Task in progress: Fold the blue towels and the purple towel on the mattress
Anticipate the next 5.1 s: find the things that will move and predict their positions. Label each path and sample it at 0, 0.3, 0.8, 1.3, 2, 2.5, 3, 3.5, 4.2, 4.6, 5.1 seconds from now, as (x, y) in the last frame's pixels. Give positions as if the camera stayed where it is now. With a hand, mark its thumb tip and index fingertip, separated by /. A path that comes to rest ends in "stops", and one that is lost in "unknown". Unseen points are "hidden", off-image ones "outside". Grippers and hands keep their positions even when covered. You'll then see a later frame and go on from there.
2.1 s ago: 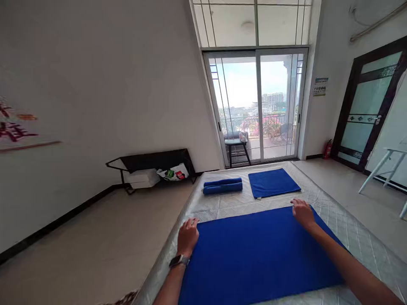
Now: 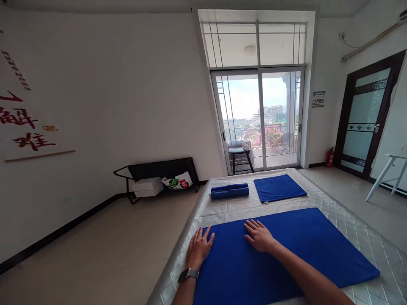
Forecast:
left hand: (211, 235)/(207, 226) (211, 234)/(207, 225) (211, 234)/(207, 225) (211, 234)/(207, 225) (211, 233)/(207, 224) (235, 245)/(234, 231) (197, 299)/(202, 278) (210, 263)/(209, 249) (209, 259)/(211, 247) (210, 259)/(211, 248) (205, 261)/(211, 250)
right hand: (244, 234)/(243, 224) (281, 220)/(280, 212) (311, 214)/(312, 207) (249, 234)/(250, 222) (312, 213)/(311, 205) (249, 266)/(249, 250) (328, 251)/(324, 237) (287, 243)/(286, 229) (323, 227)/(327, 218) (282, 225)/(281, 214) (294, 216)/(296, 209)

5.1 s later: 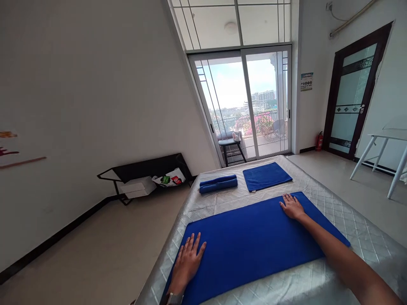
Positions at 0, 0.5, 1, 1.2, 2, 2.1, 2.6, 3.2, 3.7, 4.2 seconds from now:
left hand: (197, 251)/(203, 240) (208, 241)/(208, 231) (239, 218)/(237, 208) (208, 223)/(204, 216) (188, 266)/(195, 253) (173, 279)/(183, 265) (207, 270)/(209, 256) (234, 257)/(234, 248) (337, 255)/(330, 247) (349, 248)/(351, 249)
right hand: (279, 201)/(282, 194) (290, 197)/(295, 190) (291, 197)/(295, 190) (291, 197)/(295, 190) (291, 197)/(295, 190) (291, 197)/(295, 190) (290, 197)/(294, 190) (290, 197)/(294, 190) (291, 196)/(293, 191) (300, 191)/(298, 193)

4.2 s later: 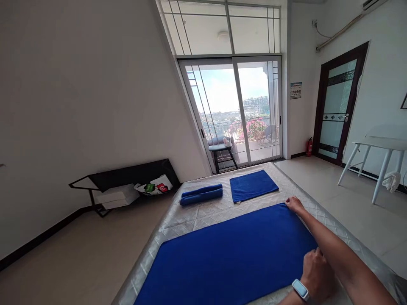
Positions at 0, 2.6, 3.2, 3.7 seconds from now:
blue towel: (232, 256) (191, 274) (191, 239) (195, 241)
left hand: (331, 265)/(334, 265) outside (70, 263)/(86, 254) (100, 246)/(103, 234)
right hand: (286, 201)/(284, 203) (176, 213)/(175, 212) (217, 182)/(217, 179) (235, 182)/(237, 180)

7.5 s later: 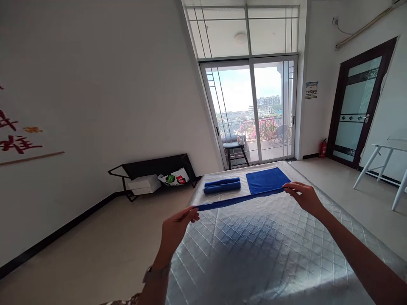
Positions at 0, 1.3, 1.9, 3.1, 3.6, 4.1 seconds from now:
blue towel: (240, 200) (251, 248) stops
left hand: (198, 209)/(197, 208) (205, 286)/(213, 280) (269, 222)/(270, 212) (224, 225)/(221, 218) (236, 229)/(231, 219) (225, 228)/(220, 220)
right hand: (285, 188)/(280, 189) (285, 243)/(283, 250) (268, 217)/(266, 208) stops

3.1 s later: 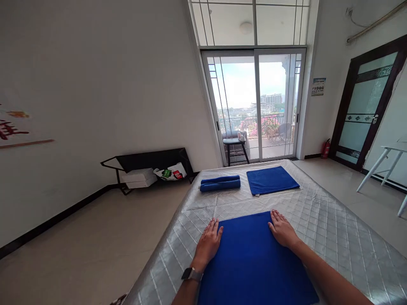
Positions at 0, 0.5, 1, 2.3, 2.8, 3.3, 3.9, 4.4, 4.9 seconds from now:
blue towel: (251, 257) (251, 257) (251, 257) (251, 257) (251, 257) (252, 262) (250, 254) (248, 238) (248, 239)
left hand: (221, 229)/(218, 220) (234, 235)/(230, 222) (222, 233)/(217, 222) (219, 236)/(211, 227) (209, 229)/(210, 228) (214, 223)/(212, 224) (216, 217)/(213, 219) (217, 209)/(219, 206) (260, 222)/(256, 212)
right hand: (269, 222)/(270, 211) (269, 221)/(270, 211) (269, 220)/(270, 210) (269, 220)/(269, 210) (279, 211)/(277, 207) (277, 208)/(278, 208) (276, 203)/(277, 205) (273, 200)/(272, 197) (265, 213)/(268, 204)

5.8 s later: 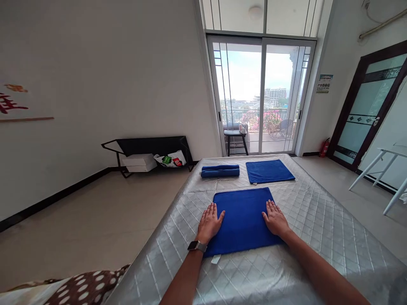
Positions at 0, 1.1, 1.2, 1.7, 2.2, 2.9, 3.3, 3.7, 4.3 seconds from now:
left hand: (221, 212)/(214, 204) (222, 225)/(213, 214) (223, 224)/(214, 214) (223, 225)/(213, 214) (265, 221)/(258, 210) (225, 223)/(216, 212) (225, 224)/(216, 212) (222, 224)/(219, 217) (244, 208)/(238, 200)

